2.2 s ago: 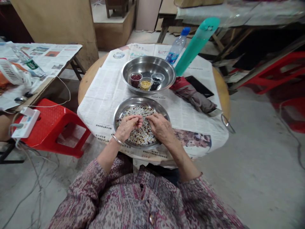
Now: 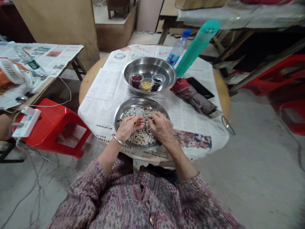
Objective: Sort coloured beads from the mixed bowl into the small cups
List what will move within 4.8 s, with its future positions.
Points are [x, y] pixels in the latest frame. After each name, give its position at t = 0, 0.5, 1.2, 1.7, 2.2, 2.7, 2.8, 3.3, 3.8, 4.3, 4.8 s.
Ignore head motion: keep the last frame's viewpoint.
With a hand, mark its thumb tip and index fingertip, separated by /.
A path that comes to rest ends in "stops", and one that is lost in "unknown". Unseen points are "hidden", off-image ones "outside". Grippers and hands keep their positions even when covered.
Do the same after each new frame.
right hand: [150, 118]/[147, 120] [143, 121]/[139, 121] [140, 126]/[138, 126] [142, 125]/[140, 126] [144, 124]/[140, 124] [140, 125]/[136, 125] [140, 125]/[136, 125] [140, 126]/[136, 124] [142, 123]/[137, 122] [139, 125]/[134, 125] [139, 125]/[135, 125]

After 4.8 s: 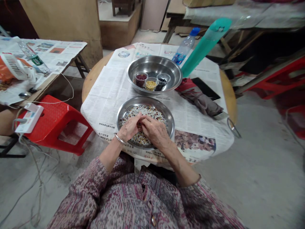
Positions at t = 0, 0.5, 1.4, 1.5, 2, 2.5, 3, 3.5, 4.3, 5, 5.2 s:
handful of yellow beads: [140, 126] [139, 125] [138, 125] [138, 125] [138, 125] [139, 123] [137, 122] hidden hidden hidden [140, 100]
left hand: [144, 111]/[151, 117] [143, 111]/[150, 116] [141, 110]/[149, 115] [141, 110]/[149, 116] [141, 110]/[150, 116] [139, 110]/[148, 115] [136, 111]/[143, 115] [137, 109]/[134, 118] [139, 119]/[140, 113] [135, 107]/[135, 111] [138, 89]/[142, 89]
right hand: [142, 124]/[138, 124] [142, 123]/[138, 123] [141, 124]/[139, 125] [141, 124]/[139, 125] [142, 123]/[138, 124] [144, 120]/[142, 122] [149, 117]/[148, 119] [152, 89]/[150, 91] [151, 85]/[148, 85] [150, 129]/[147, 128] [151, 129]/[148, 128]

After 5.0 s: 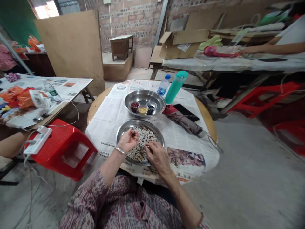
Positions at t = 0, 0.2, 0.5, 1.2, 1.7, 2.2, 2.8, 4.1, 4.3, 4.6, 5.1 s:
handful of yellow beads: hidden [136, 123] [144, 104] hidden hidden hidden hidden hidden hidden hidden hidden
left hand: [132, 129]/[132, 132] [134, 115]/[136, 115] [141, 92]/[148, 97] [144, 93]/[153, 99] [146, 120]/[152, 118] [147, 137]/[151, 137] [151, 137]/[156, 140] [146, 134]/[150, 135] [146, 136]/[150, 135] [143, 139]/[148, 134] [145, 137]/[149, 134]
right hand: [146, 147]/[144, 146] [147, 147]/[144, 146] [148, 147]/[145, 147] [148, 146]/[146, 145] [151, 146]/[149, 145] [158, 148]/[157, 144] [158, 147]/[155, 143] stops

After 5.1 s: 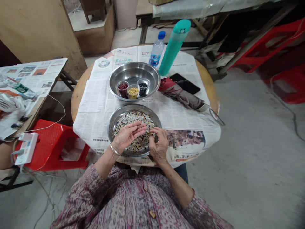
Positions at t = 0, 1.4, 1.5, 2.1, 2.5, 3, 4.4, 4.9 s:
left hand: [138, 127]/[142, 123] [135, 125]/[140, 123] [135, 124]/[140, 124] [133, 120]/[135, 124] unknown

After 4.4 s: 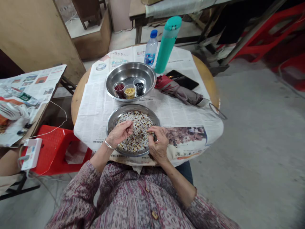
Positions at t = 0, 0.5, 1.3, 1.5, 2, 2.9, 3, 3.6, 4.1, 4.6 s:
left hand: [134, 122]/[132, 124] [134, 127]/[137, 125] [132, 122]/[134, 124] [137, 126]/[138, 126] [138, 127]/[140, 128] [139, 122]/[141, 120] [139, 122]/[140, 120] [136, 120]/[135, 124] [136, 118]/[138, 121] [140, 121]/[144, 121]

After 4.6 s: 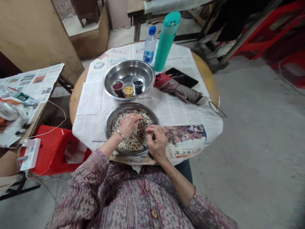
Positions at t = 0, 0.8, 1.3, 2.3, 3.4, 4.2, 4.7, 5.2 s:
left hand: [139, 120]/[143, 120] [141, 121]/[142, 120] [133, 115]/[135, 117] [138, 117]/[139, 118] [141, 118]/[142, 117] [140, 116]/[140, 118] [138, 117]/[140, 119] [138, 118]/[141, 118]

